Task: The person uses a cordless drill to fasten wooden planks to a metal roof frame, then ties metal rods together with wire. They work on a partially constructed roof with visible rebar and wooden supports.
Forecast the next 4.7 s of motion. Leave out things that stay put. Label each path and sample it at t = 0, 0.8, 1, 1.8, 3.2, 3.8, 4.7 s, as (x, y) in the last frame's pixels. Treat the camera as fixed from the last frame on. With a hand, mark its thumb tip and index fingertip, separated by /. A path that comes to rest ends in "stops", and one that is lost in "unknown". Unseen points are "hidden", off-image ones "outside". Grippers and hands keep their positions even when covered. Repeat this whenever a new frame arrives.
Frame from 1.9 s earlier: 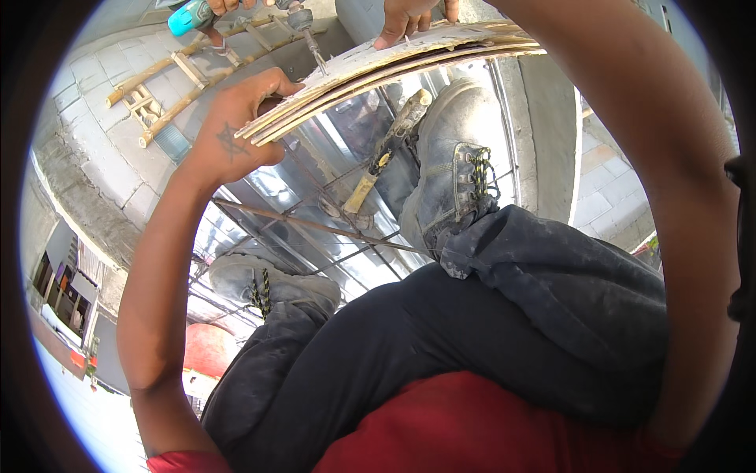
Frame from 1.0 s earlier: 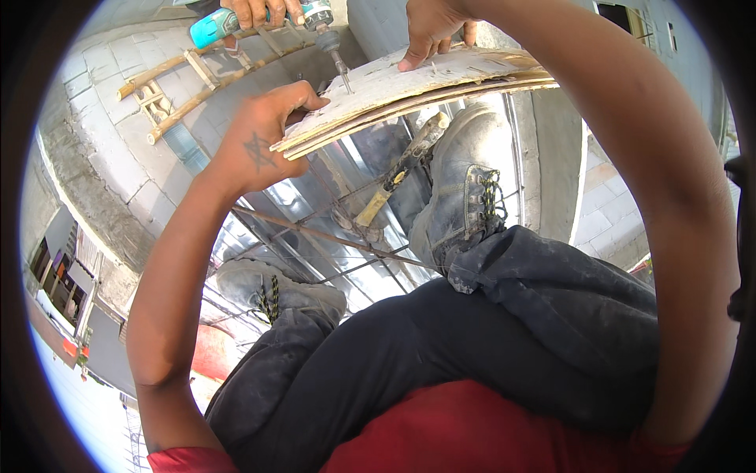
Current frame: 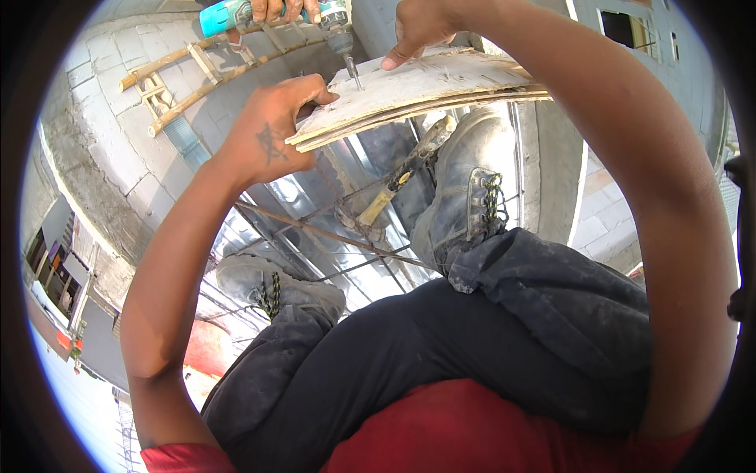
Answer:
stack of plywood pieces: (416, 93) (410, 98) (410, 98) (413, 98) (425, 84) (389, 86) (369, 89)
left hand: (301, 144)/(318, 106) (312, 152)/(326, 110) (316, 151)/(327, 110) (313, 146)/(327, 108) (316, 130)/(328, 95) (316, 140)/(329, 101) (193, 278)/(191, 225)
right hand: (383, 79)/(402, 60) (377, 89)/(403, 71) (379, 92)/(405, 75) (387, 86)/(414, 66) (399, 80)/(435, 58) (470, 87)/(431, 68) (459, 107)/(407, 67)

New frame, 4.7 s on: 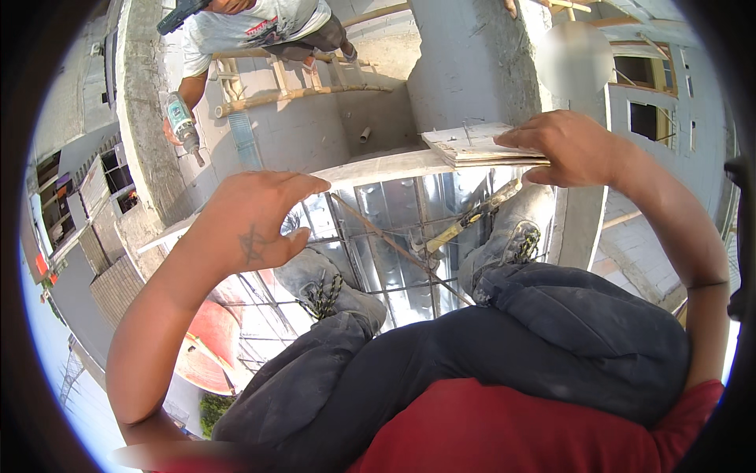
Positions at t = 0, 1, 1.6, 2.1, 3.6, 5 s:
stack of plywood pieces: (484, 145) (507, 171) (468, 199) stops
teal cordless drill: (181, 123) (181, 123) (181, 123) (199, 274) (250, 337) (275, 333)
left hand: (303, 236)/(324, 190) (310, 269)/(310, 237) (235, 256)/(222, 255) (257, 269)/(219, 264) (274, 314)/(254, 310) (230, 261)/(229, 266)
right hand: (536, 172)/(509, 139) (500, 170)/(494, 138) (436, 159)/(416, 121) (431, 190)/(411, 154) (328, 204)/(321, 191) (370, 288)/(370, 263)

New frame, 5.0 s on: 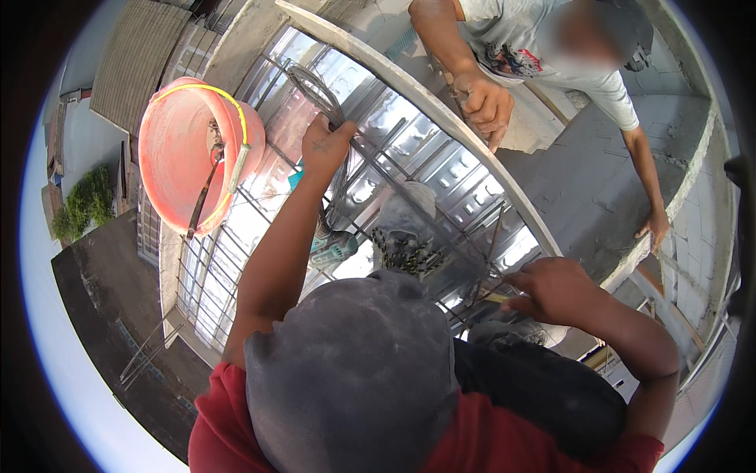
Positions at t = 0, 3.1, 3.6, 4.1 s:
bundle of tie wire: (348, 136) (240, 248) (240, 364) (255, 348)
left hand: (354, 128)/(337, 127) (270, 251)/(273, 252) (233, 358)/(240, 357) (181, 301)/(175, 298)

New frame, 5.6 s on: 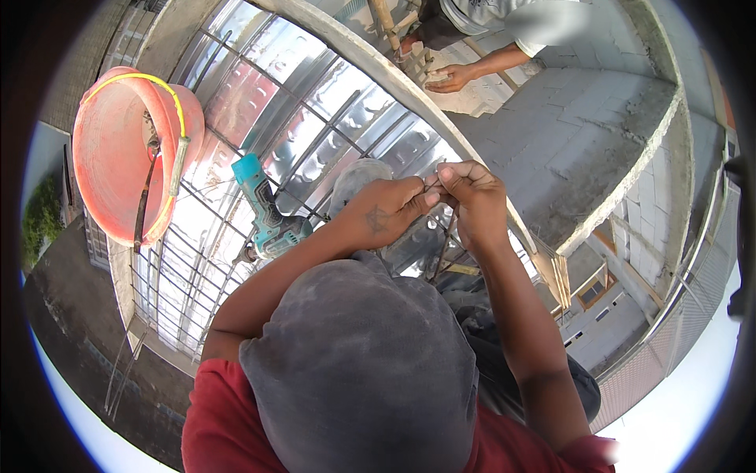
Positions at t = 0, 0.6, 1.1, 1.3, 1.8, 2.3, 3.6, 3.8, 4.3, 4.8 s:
strand of tie wire: (432, 186) (445, 151) (446, 148) (447, 145) (451, 142) (455, 139) (522, 122) (532, 120) (542, 138) (545, 121)
left hand: (437, 198)/(414, 205) (437, 161)/(431, 158) (439, 157)/(433, 152) (441, 150)/(438, 145) (449, 148)/(443, 146) (444, 153)/(446, 166) (388, 141)/(381, 155) (385, 154)/(378, 164) (419, 148)/(408, 148) (387, 163)/(382, 147)
right hand: (445, 167)/(439, 173) (461, 152)/(469, 132) (456, 147)/(461, 128) (455, 146)/(459, 126) (454, 144)/(455, 128) (460, 127)/(458, 128) (591, 125)/(586, 119) (584, 125)/(581, 117) (586, 149)/(577, 138) (561, 128)/(552, 123)

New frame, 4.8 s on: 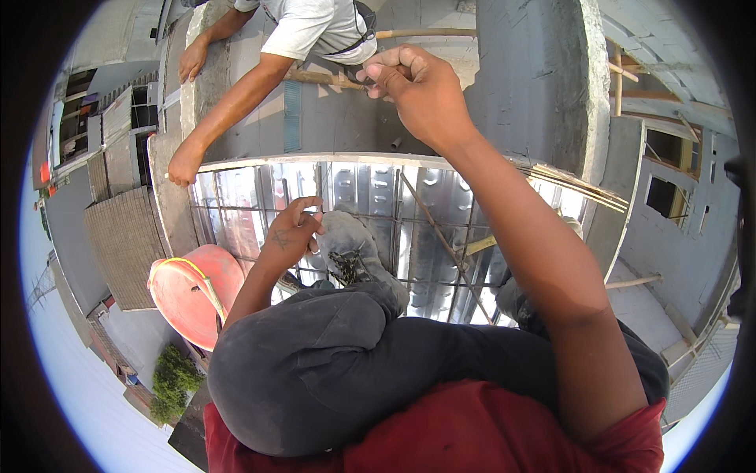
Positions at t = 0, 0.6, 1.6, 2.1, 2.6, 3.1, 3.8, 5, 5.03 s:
strand of tie wire: (358, 85) hidden (360, 168) (366, 162) (362, 142) (374, 155) (351, 171) (363, 160) (362, 160)
left hand: (319, 216)/(319, 204) (287, 280)/(287, 269) (330, 213)/(328, 212) (339, 231)/(338, 225) (332, 261)/(331, 257) (343, 179)/(345, 170) (356, 217)/(373, 220) (359, 164)/(375, 156) (358, 164)/(374, 156)
right hand: (374, 73)/(372, 76) (346, 134)/(349, 131) (368, 182)/(369, 185) (374, 163)/(379, 170) (360, 128)/(370, 123) (378, 149)/(388, 155) (352, 139)/(361, 136) (350, 171)/(368, 167) (350, 169)/(368, 166)

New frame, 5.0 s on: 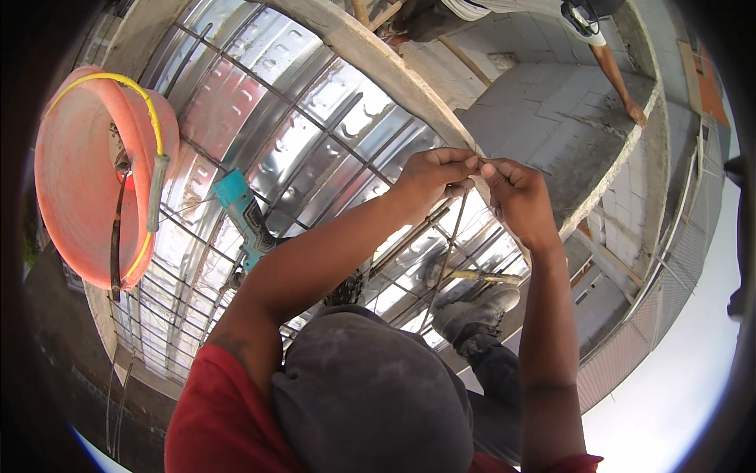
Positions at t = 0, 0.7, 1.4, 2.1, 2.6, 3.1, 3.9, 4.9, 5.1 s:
strand of tie wire: (480, 162) (474, 150) (474, 150) (468, 146) (463, 144) (476, 241) (484, 248) (433, 193) (396, 194)
left hand: (473, 162)/(474, 161) (463, 150)/(468, 160) (476, 150)/(470, 132) (478, 146)/(486, 130) (457, 154)/(450, 173) (503, 190)/(466, 194) (498, 272)/(460, 262) (423, 199)/(418, 207) (373, 210)/(370, 221)
right hand: (480, 166)/(477, 170) (504, 166)/(490, 154) (468, 181)/(470, 164) (434, 153)/(430, 146) (478, 155)/(486, 155) (465, 158)/(459, 164) (503, 206)/(493, 214) (446, 165)/(435, 164) (434, 164)/(422, 162)

